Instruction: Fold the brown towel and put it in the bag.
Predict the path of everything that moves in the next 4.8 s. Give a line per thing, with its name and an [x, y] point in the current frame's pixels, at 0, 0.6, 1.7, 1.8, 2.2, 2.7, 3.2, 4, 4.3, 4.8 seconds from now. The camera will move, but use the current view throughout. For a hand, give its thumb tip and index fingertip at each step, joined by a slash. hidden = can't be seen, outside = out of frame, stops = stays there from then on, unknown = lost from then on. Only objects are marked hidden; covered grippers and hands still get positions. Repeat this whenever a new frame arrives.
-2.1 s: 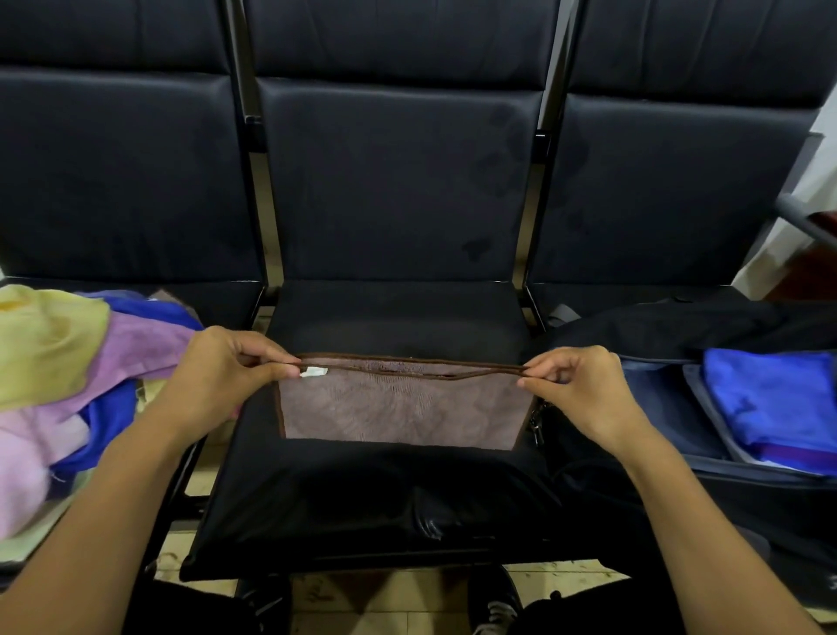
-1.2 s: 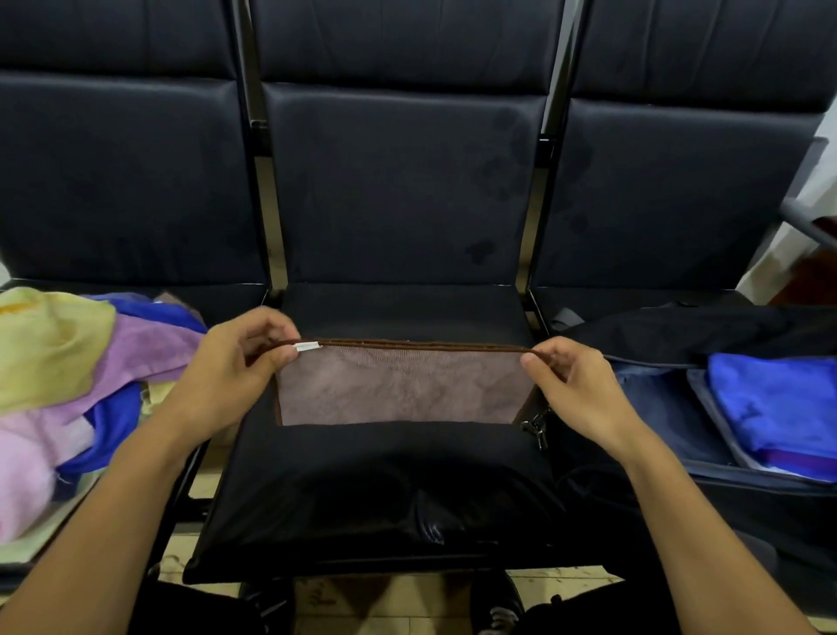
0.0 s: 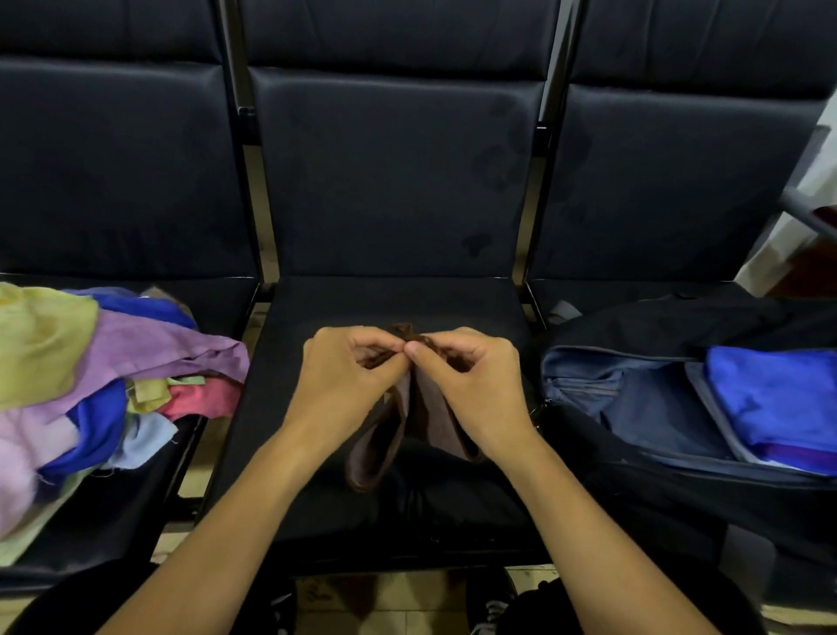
brown towel: [411, 406] [433, 408] [434, 356] [443, 339] [449, 345] [489, 346] [625, 360] [798, 388] [794, 386] [819, 378]
left hand: [409, 356]/[415, 343] [434, 356]/[445, 341] [394, 299]/[355, 271] [383, 293]/[383, 321] [413, 323]/[425, 320] [484, 366]/[458, 304] [601, 375]/[619, 307] [781, 409]/[753, 353] [779, 404]/[737, 348] [734, 400]/[718, 399]
right hand: [413, 349]/[408, 337] [444, 348]/[426, 342] [452, 348]/[440, 347] [467, 332]/[451, 322] [488, 338]/[468, 334] [522, 342]/[527, 307] [672, 357]/[697, 336] outside outside [775, 390]/[792, 381]

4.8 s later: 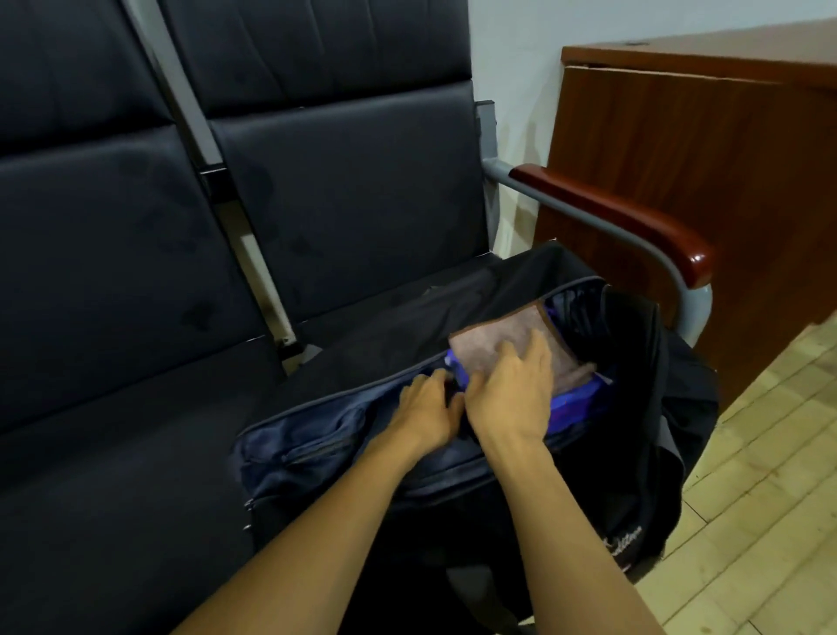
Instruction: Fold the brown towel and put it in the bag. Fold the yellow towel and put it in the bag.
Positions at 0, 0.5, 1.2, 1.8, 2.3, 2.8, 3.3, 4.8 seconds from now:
yellow towel: outside outside outside outside outside [10, 563] [176, 475] [155, 565]
left hand: [461, 391]/[456, 391] [137, 478]/[147, 500] outside outside outside outside outside outside
right hand: [481, 368]/[496, 350] [115, 447]/[127, 465] outside outside outside outside outside outside

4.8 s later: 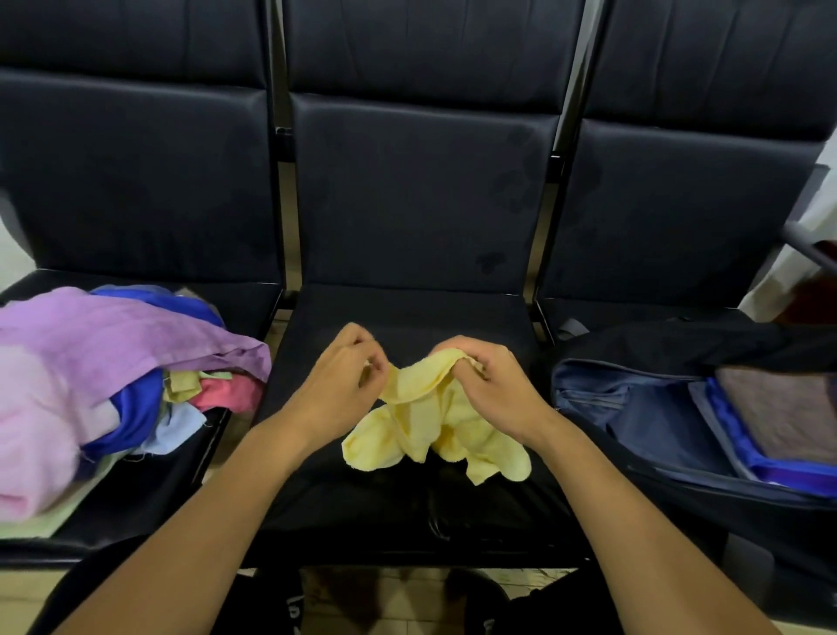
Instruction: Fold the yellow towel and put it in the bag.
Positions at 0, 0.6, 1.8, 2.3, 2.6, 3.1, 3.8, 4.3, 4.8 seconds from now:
yellow towel: [434, 419] [415, 452] [431, 234] [402, 372] [383, 519] [392, 503] [393, 471] [397, 439] [395, 445]
left hand: [384, 372]/[390, 370] [402, 411]/[371, 421] outside [276, 387]/[284, 366] [260, 549]/[292, 522] [315, 475]/[329, 453] [295, 379]/[296, 385] [312, 322]/[305, 324] [321, 360]/[316, 352]
right hand: [451, 363]/[426, 368] [489, 378]/[480, 396] outside [532, 363]/[551, 383] [512, 528]/[527, 523] [434, 481]/[462, 481] [470, 405]/[489, 413] [477, 356]/[487, 360] [462, 381]/[463, 384]

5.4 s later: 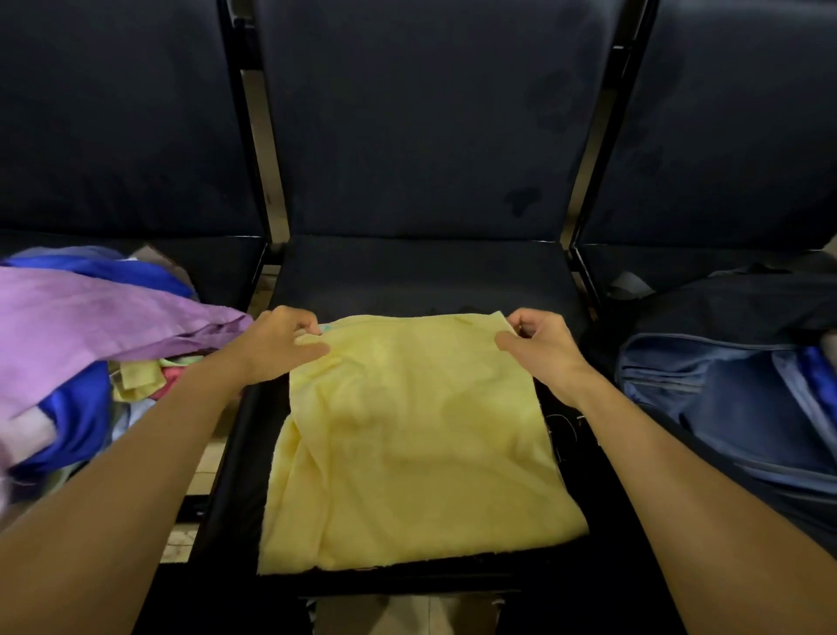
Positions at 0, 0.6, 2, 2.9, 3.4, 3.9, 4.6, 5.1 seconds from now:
yellow towel: [416, 439] [421, 439] [504, 431] [482, 461] [455, 512] [442, 457] [435, 447] [464, 578]
left hand: [326, 347]/[315, 352] [209, 299]/[212, 286] [371, 510]/[366, 496] [322, 402]/[301, 410] [449, 417]/[468, 398] [250, 330]/[248, 316] [185, 354]/[207, 364] [173, 389]/[187, 382]
right hand: [498, 342]/[500, 342] [608, 309]/[603, 301] [601, 322]/[599, 330] [568, 328]/[555, 339] [437, 425]/[432, 433] [581, 413]/[570, 392] [700, 347]/[646, 339] [729, 350]/[665, 367]

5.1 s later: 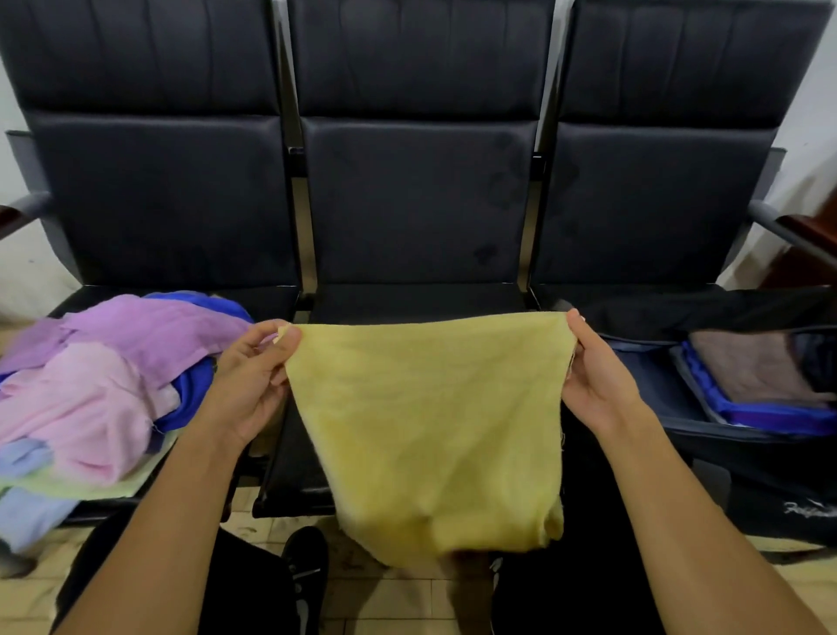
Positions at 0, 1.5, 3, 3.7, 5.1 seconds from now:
yellow towel: [438, 432] [436, 422] [435, 453] [430, 464] [391, 446]
left hand: [295, 334]/[302, 330] [311, 334]/[310, 335] [416, 364]/[424, 351] [427, 381]/[430, 375] [379, 360]/[381, 371]
right hand: [566, 313]/[538, 325] [556, 312]/[534, 320] [436, 364]/[429, 359] [440, 381]/[420, 378] [446, 378]/[433, 373]

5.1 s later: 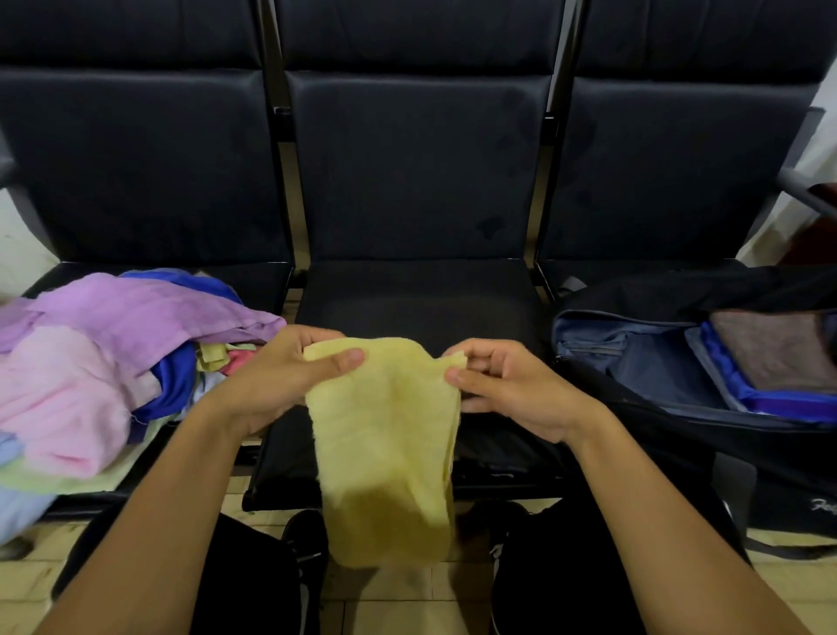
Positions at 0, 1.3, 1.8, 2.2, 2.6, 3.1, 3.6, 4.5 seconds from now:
yellow towel: [386, 445] [451, 388] [419, 349] [414, 343] [421, 348] [428, 343] [473, 338] [683, 347]
left hand: [371, 351]/[374, 361] [399, 347]/[422, 354] [370, 324]/[381, 313] [335, 310]/[338, 311] [355, 324]/[371, 301] [347, 300]/[364, 283] [436, 342]/[423, 280] [660, 343]/[638, 287]
right hand: [448, 368]/[434, 363] [475, 318]/[455, 317] [484, 336]/[465, 330] [496, 313]/[499, 326] [492, 319]/[479, 305] [501, 318]/[497, 303] [525, 324]/[533, 274] [743, 347]/[742, 322]

